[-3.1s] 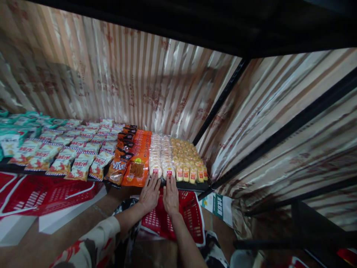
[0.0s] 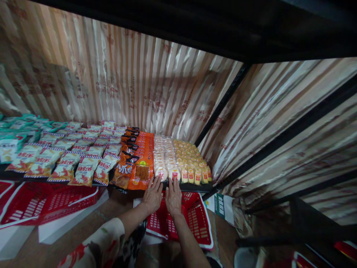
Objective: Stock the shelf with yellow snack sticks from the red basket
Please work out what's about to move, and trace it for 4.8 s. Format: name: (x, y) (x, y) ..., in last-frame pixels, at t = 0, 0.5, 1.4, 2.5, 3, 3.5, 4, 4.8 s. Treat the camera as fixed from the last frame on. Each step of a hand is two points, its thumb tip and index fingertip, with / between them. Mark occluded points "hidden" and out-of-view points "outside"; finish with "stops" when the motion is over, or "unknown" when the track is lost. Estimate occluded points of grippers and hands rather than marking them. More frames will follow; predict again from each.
white shrimp snack bag with striped edges: (105, 170) (105, 170) (105, 170) (105, 170) (105, 170) (106, 164) (110, 164) (111, 159)
white shrimp snack bag with striped edges: (85, 170) (85, 170) (85, 170) (85, 170) (85, 170) (87, 165) (89, 164) (89, 162)
left hand: (163, 193)/(163, 185) (166, 189)/(167, 177) (136, 199)/(136, 185) (88, 186)/(90, 173) (84, 182)/(86, 170) (87, 178)/(86, 166) (88, 176)/(87, 164) (85, 174)/(88, 162)
right hand: (168, 188)/(170, 178) (172, 184)/(174, 174) (141, 198)/(143, 183) (117, 188)/(120, 176) (111, 187)/(113, 175) (97, 180)/(101, 170) (100, 175)/(103, 169) (102, 172)/(105, 164)

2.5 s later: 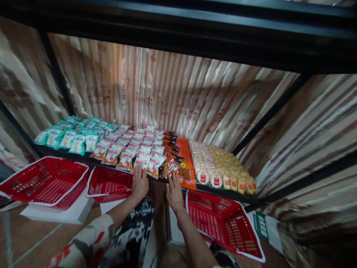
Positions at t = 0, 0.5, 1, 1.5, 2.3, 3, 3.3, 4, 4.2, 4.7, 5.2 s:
white shrimp snack bag with striped edges: (155, 165) (155, 165) (156, 163) (157, 163) (157, 158) (157, 159) (157, 158) (155, 159) (155, 159) (156, 158) (156, 156)
left hand: (145, 179)/(145, 168) (142, 175)/(142, 165) (143, 172)/(142, 162) (143, 171)/(142, 161) (140, 169)/(143, 159) (144, 170)/(144, 159) (146, 168)/(144, 157) (140, 162)/(142, 152) (143, 164)/(144, 154) stops
right hand: (168, 184)/(169, 174) (165, 182)/(165, 173) (154, 175)/(154, 167) (154, 171)/(154, 167) (154, 169)/(155, 162) (153, 170)/(154, 163) (153, 168)/(154, 161) (158, 165)/(155, 161) (157, 165)/(156, 161) (153, 167)/(155, 157) (152, 167)/(152, 159)

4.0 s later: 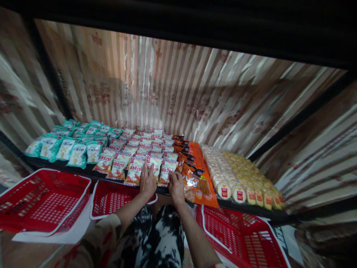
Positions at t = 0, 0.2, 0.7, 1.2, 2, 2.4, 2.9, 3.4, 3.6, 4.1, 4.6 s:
white shrimp snack bag with striped edges: (135, 170) (135, 170) (135, 170) (135, 170) (135, 170) (136, 168) (137, 167) (138, 164) stops
left hand: (152, 177)/(153, 164) (154, 179)/(155, 166) (155, 180)/(154, 167) (153, 179)/(156, 167) (154, 180)/(154, 169) (139, 179)/(137, 169) (139, 175)/(136, 165) (139, 172)/(139, 162) (140, 170)/(139, 161) (141, 169)/(139, 159) (141, 175)/(140, 164)
right hand: (172, 179)/(168, 174) (171, 180)/(168, 174) (166, 182)/(168, 170) (165, 182)/(165, 172) (160, 180)/(162, 170) (156, 179)/(158, 169) stops

